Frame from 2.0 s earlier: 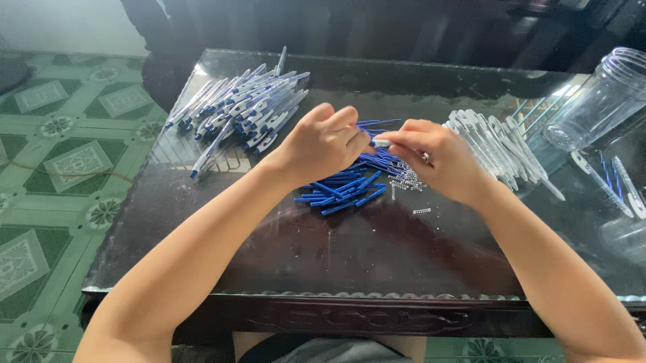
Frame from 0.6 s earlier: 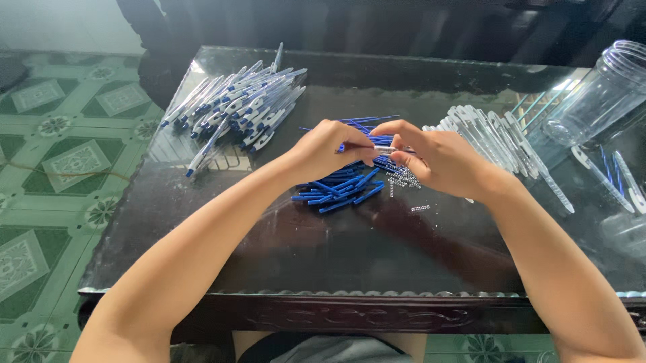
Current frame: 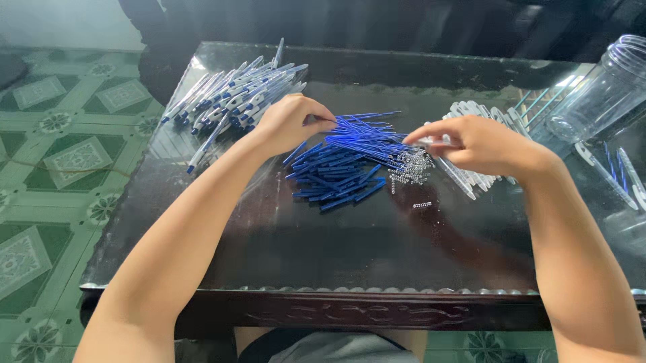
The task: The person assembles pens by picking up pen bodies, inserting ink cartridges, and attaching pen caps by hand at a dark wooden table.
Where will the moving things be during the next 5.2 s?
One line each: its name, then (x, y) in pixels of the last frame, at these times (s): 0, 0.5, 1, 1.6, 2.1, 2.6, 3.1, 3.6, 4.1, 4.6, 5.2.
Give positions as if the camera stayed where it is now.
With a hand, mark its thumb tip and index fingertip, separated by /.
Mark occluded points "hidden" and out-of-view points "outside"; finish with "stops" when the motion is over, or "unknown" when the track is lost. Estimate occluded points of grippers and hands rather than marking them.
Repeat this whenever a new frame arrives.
clear and white pen: (436, 140) (452, 145) (474, 111) hidden hidden hidden hidden hidden hidden hidden hidden
clear and white pen: hidden hidden hidden hidden (389, 123) (392, 133) (389, 131) (420, 128) (430, 148) (446, 150) (470, 110)
left hand: (333, 123)/(336, 126) (282, 115)/(262, 104) (279, 126)/(262, 119) (263, 124)/(269, 113) (378, 122)/(372, 125) (365, 117)/(348, 134) (369, 129)/(350, 139) (327, 163)/(314, 161) (346, 124)/(335, 126) (307, 118)/(294, 107) (281, 129)/(267, 123)
right hand: (444, 151)/(406, 148) (452, 151)/(437, 146) (470, 114)/(472, 108) (453, 104)/(462, 84) (386, 142)/(380, 127) (388, 141)/(385, 125) (397, 141)/(374, 129) (430, 131)/(390, 119) (428, 157)/(398, 147) (462, 151)/(438, 154) (462, 117)/(464, 97)

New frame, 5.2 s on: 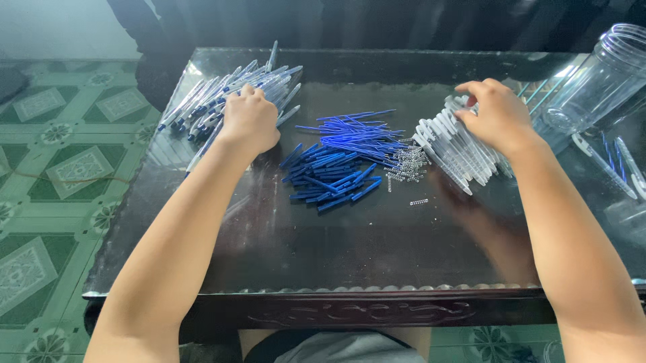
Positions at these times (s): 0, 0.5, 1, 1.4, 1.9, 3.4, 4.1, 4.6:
clear and white pen: hidden (332, 93) (381, 127) (381, 139) (412, 124) (448, 130) (473, 99) hidden
left hand: (276, 131)/(262, 125) (299, 101)/(310, 91) (350, 110)/(334, 125) (361, 136)/(342, 142) (327, 131)/(314, 144) (281, 120)/(264, 101) (276, 120)/(267, 111) (367, 123)/(357, 137)
right hand: (457, 112)/(458, 92) (425, 101)/(431, 63) (390, 127)/(378, 121) (382, 143)/(373, 135) (412, 126)/(384, 122) (459, 134)/(437, 134) (464, 106)/(474, 94) (378, 131)/(357, 105)

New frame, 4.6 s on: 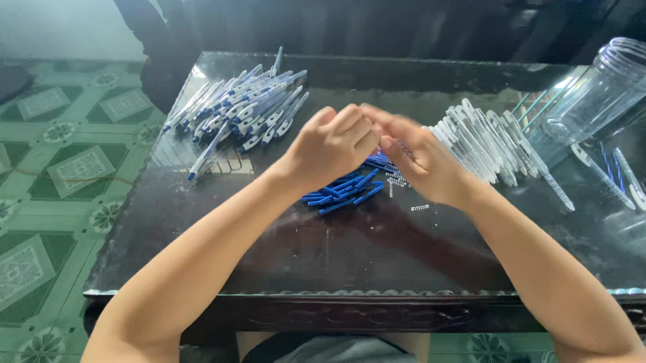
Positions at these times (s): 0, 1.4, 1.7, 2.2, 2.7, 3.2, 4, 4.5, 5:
clear and white pen: (396, 144) (422, 124) (398, 145) (405, 148) (441, 145) (424, 137) (473, 110) (470, 111) hidden
left hand: (370, 131)/(359, 144) (329, 160)/(320, 161) (360, 162)/(347, 151) (373, 158)/(366, 161) (332, 136)/(326, 140) (339, 135)/(332, 141) (297, 113)/(285, 113) (282, 135)/(270, 131) (311, 100)/(305, 110)
right hand: (381, 138)/(360, 113) (413, 130)/(400, 114) (395, 148)/(389, 144) (389, 158)/(380, 150) (427, 157)/(410, 155) (408, 149)/(413, 152) (466, 119)/(475, 98) (464, 112)/(472, 99) (412, 118)/(424, 72)

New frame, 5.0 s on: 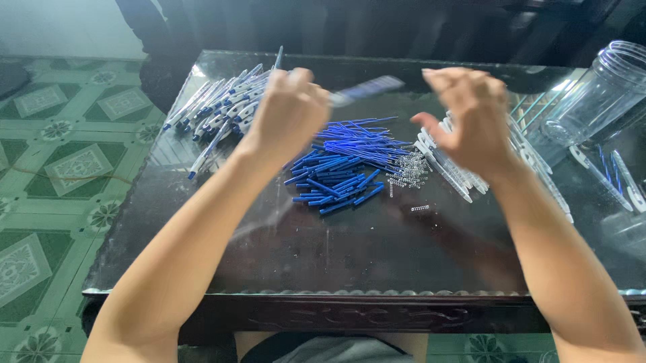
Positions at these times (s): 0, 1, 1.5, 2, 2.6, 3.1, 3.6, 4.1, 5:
clear and white pen: (348, 96) (410, 128) (403, 143) (439, 150) (454, 135) (470, 109) hidden hidden hidden
clear and white pen: hidden hidden hidden hidden hidden hidden (298, 95) (377, 139) (388, 137)
left hand: (313, 98)/(307, 108) (326, 125)/(319, 146) (354, 148)/(340, 134) (330, 133)/(324, 134) (299, 134)/(279, 114) (280, 133)/(273, 125) (265, 127)/(280, 112) (362, 128)/(355, 140) (349, 126)/(337, 144)
right hand: (414, 118)/(427, 72) (419, 131)/(387, 121) (415, 150)/(372, 140) (434, 160)/(404, 161) (469, 144)/(440, 135) (471, 115)/(471, 106) (459, 105)/(468, 82) (377, 144)/(373, 136) (404, 145)/(370, 128)

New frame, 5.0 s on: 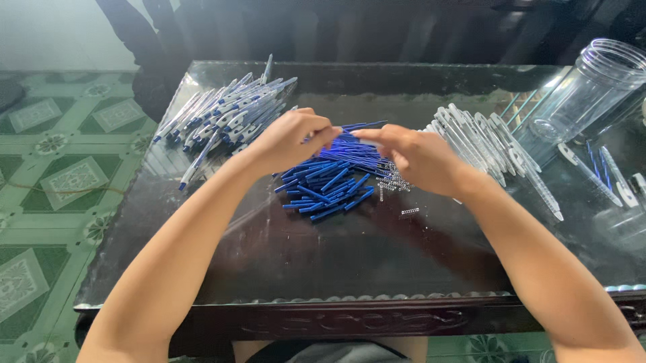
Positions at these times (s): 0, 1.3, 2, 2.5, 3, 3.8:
clear and white pen: (376, 142) (384, 153) (423, 150) (434, 155) (458, 115) hidden
left hand: (336, 133)/(325, 151) (369, 156)/(374, 160) (339, 138)/(340, 141) (301, 122)/(286, 111) (274, 135)/(262, 129) (311, 116)/(314, 117)
right hand: (391, 149)/(356, 134) (398, 142)/(379, 145) (439, 159)/(395, 154) (466, 162)/(427, 158) (459, 125)/(453, 110) (401, 129)/(399, 84)

